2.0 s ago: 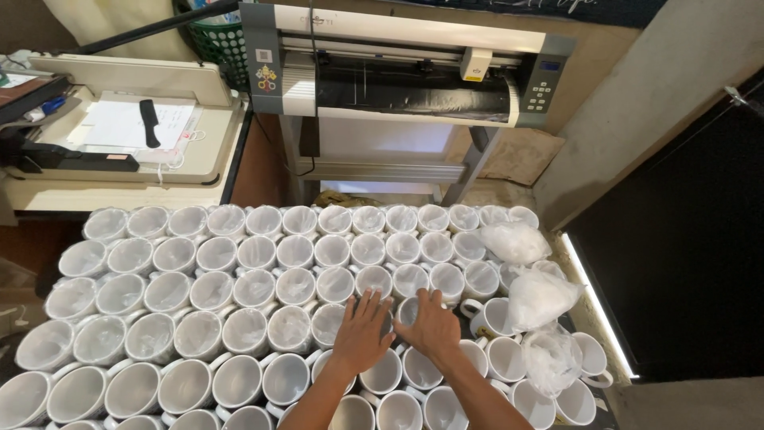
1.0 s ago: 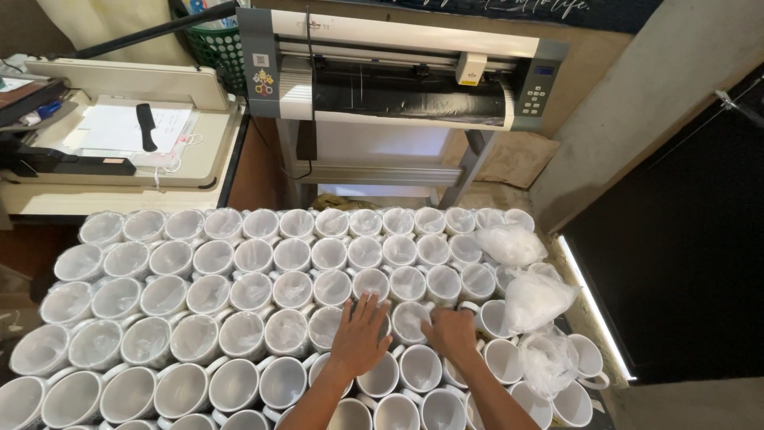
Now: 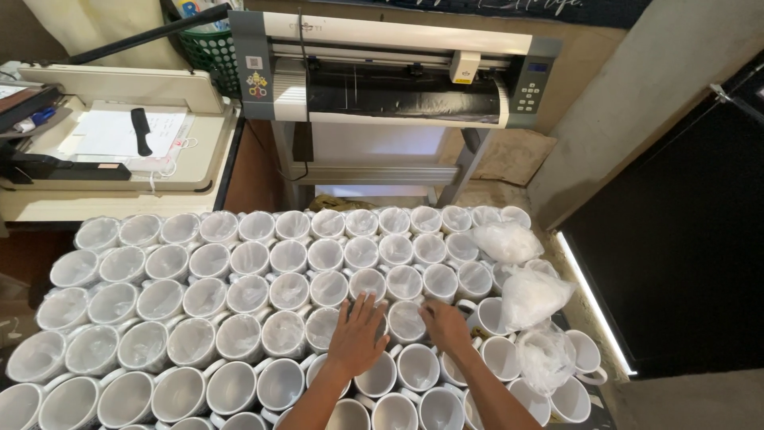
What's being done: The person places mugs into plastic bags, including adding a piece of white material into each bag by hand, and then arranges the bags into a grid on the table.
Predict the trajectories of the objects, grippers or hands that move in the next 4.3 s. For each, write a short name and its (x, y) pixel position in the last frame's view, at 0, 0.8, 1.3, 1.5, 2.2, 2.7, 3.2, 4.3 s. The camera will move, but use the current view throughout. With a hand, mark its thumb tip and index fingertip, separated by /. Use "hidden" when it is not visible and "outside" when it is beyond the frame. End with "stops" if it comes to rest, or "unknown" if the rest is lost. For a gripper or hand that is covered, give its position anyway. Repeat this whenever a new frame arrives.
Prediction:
bundle of white plastic: (534, 295) (530, 302) (473, 290) (463, 276) (425, 242) (445, 241) stops
clear plastic bag: (546, 360) (546, 360) (546, 360) (546, 360) (546, 360) (546, 360) (533, 352) (509, 304)
left hand: (387, 337)/(383, 302) (383, 335)/(377, 302) (465, 309)/(445, 289) (456, 286)/(439, 272) (421, 251)/(399, 248) (483, 277)/(478, 263) (513, 333)/(512, 308) (464, 285)/(466, 278)
right hand: (419, 312)/(423, 309) (510, 328)/(528, 273) (495, 336)/(485, 298) (489, 323)/(483, 282) (534, 296)/(530, 287) (643, 273)/(631, 262) (536, 326)/(535, 319) (535, 297)/(522, 285)

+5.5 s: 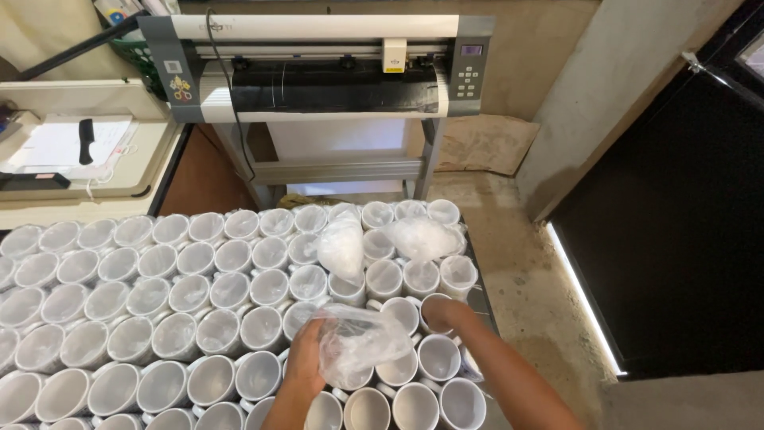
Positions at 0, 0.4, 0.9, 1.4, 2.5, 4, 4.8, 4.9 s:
white mug with colorful print: (400, 315) (400, 315) (400, 315) (400, 315) (400, 315) (421, 270) (401, 276) (405, 273)
clear plastic bag: (361, 343) (359, 342) (379, 319) (380, 302) (352, 291) (351, 299) (407, 285) (408, 281)
left hand: (322, 316)/(334, 315) (316, 316)/(329, 313) (350, 292)/(365, 288) (359, 295)/(359, 304) (320, 302)/(329, 265) (323, 315)/(316, 271) (418, 351)/(445, 327) (434, 358)/(463, 339)
right hand: (436, 325)/(435, 324) (439, 302)/(429, 299) (397, 302)/(392, 303) (397, 302)/(408, 304) (380, 308)/(376, 281) (420, 288)/(413, 283) (410, 316)/(403, 314) (417, 308)/(406, 303)

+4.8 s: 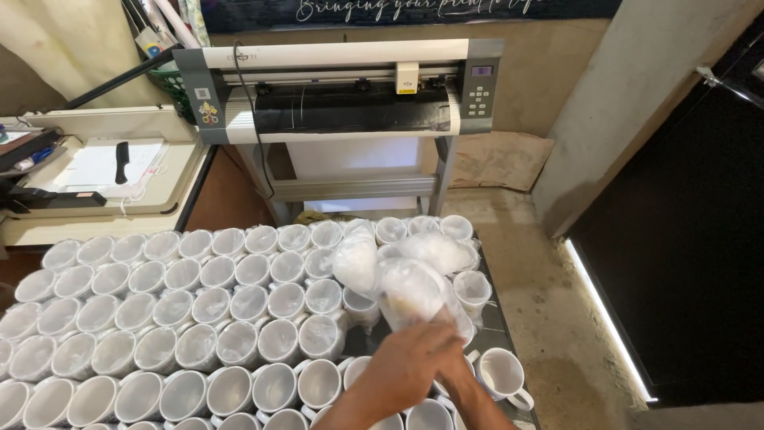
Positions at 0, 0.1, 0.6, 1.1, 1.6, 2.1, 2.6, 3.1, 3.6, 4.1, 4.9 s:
white mug with colorful print: (414, 290) (418, 288) (425, 285) (433, 284) (408, 308) (395, 326) (375, 338) (379, 340) (400, 339) (385, 321) (391, 329)
clear plastic bag: (419, 299) (420, 295) (437, 287) (435, 293) (414, 313) (401, 333) (377, 320) (384, 312) (399, 318) (397, 292) (388, 319)
left hand: (430, 364)/(456, 340) (445, 371)/(474, 352) (403, 309)/(400, 303) (421, 348)/(426, 352) (378, 283)/(386, 272) (350, 312)/(382, 306) (344, 327)/(379, 316) (343, 324)/(376, 311) (376, 322)/(407, 310) (362, 304)/(395, 294) (365, 317)/(393, 309)
right hand: (422, 331)/(416, 329) (429, 323)/(419, 318) (445, 295)/(434, 283) (445, 294)/(435, 278) (415, 318)/(415, 299) (413, 314)/(427, 272) (412, 369)/(405, 314) (426, 343)/(433, 282) (402, 291)/(409, 286) (412, 305)/(425, 251) (410, 289)/(396, 293)

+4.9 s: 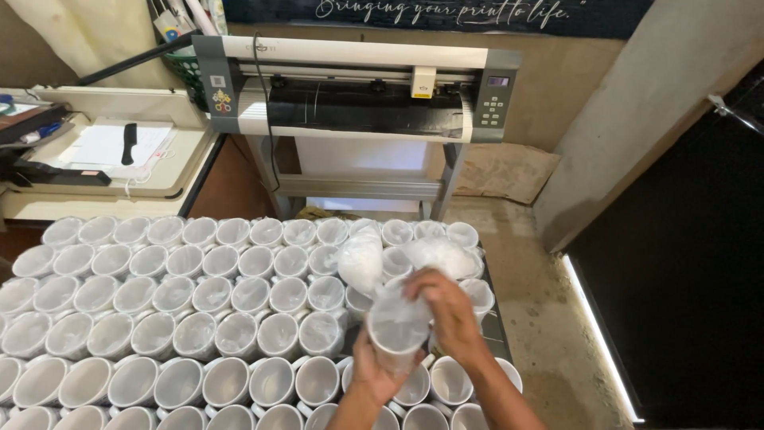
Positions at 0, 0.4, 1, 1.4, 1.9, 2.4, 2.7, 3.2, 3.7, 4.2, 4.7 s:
white mug with colorful print: (398, 331) (395, 329) (391, 326) (395, 327) (401, 314) (415, 337) (409, 321) (389, 312) (396, 326) (399, 337) (394, 324)
clear plastic bag: (399, 320) (397, 316) (390, 319) (393, 321) (399, 309) (411, 335) (408, 318) (387, 309) (394, 323) (397, 331) (394, 320)
left hand: (373, 317)/(401, 311) (370, 309)/(400, 299) (362, 308)/(394, 304) (367, 308)/(397, 305) (379, 304)/(382, 289) (397, 313)/(397, 306) (370, 304)/(388, 297) (355, 305)/(379, 296) (374, 316)/(394, 313) (371, 313)/(395, 308) (364, 301)/(400, 301)
right hand: (428, 292)/(412, 295) (409, 307)/(403, 279) (414, 331)/(402, 326) (408, 322)/(401, 312) (399, 322)/(421, 277) (415, 344)/(412, 298) (410, 321)/(422, 283) (399, 356)/(400, 357) (386, 356)/(403, 340) (407, 312)/(406, 281) (417, 319)/(428, 298)

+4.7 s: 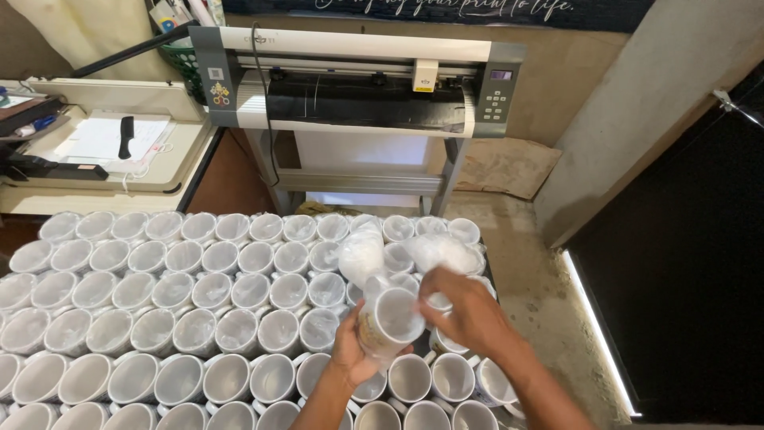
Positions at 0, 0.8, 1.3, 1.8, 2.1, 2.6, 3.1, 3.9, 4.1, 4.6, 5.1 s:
white mug with colorful print: (389, 321) (394, 319) (390, 316) (366, 312) (359, 321) (365, 327) (359, 336) (361, 336) stops
clear plastic bag: (389, 318) (392, 314) (387, 311) (366, 310) (357, 321) (362, 327) (358, 336) (361, 336) stops
left hand: (358, 299)/(394, 298) (362, 300)/(391, 299) (357, 297)/(388, 298) (332, 292)/(370, 291) (336, 283)/(374, 300) (329, 335)/(322, 307) (331, 357)/(325, 354) (320, 358)/(321, 351) (330, 357)/(336, 344) (337, 359)/(344, 350) (290, 350)/(292, 336)
right hand: (412, 317)/(423, 296) (363, 357)/(380, 332) (368, 350)/(378, 326) (377, 331)/(368, 278) (361, 363)/(342, 296) (360, 346)/(377, 297) (345, 351)/(361, 307) (350, 349)/(360, 310) (386, 332)/(397, 335) (373, 333)/(382, 336) (314, 373)/(323, 354)

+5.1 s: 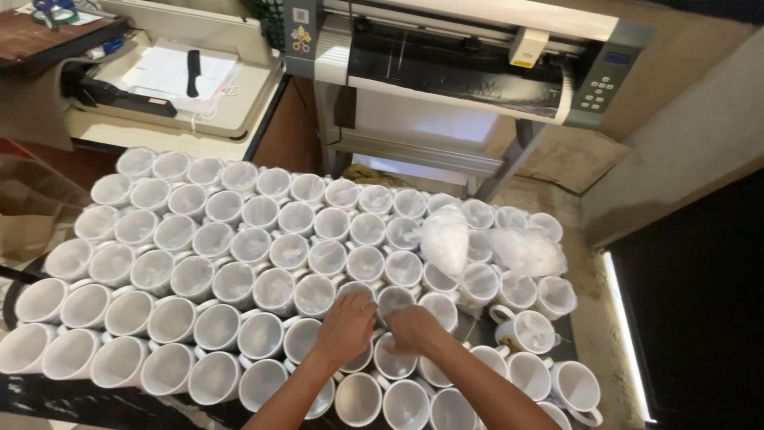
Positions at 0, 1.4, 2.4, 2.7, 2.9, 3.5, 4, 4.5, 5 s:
left hand: (371, 318)/(374, 304) (327, 310)/(333, 298) (285, 303)/(283, 285) (292, 315)/(296, 289) (304, 313)/(309, 292) (252, 299)/(256, 292) (268, 296)/(261, 287) (230, 296)/(217, 288) (190, 277)/(185, 268)
right hand: (387, 342)/(395, 325) (336, 335)/(354, 311) (292, 278)/(295, 254) (274, 284)/(311, 275) (274, 251)/(299, 253) (242, 240)/(264, 246) (274, 323)/(299, 309) (219, 320)/(257, 308) (199, 260)/(231, 247)

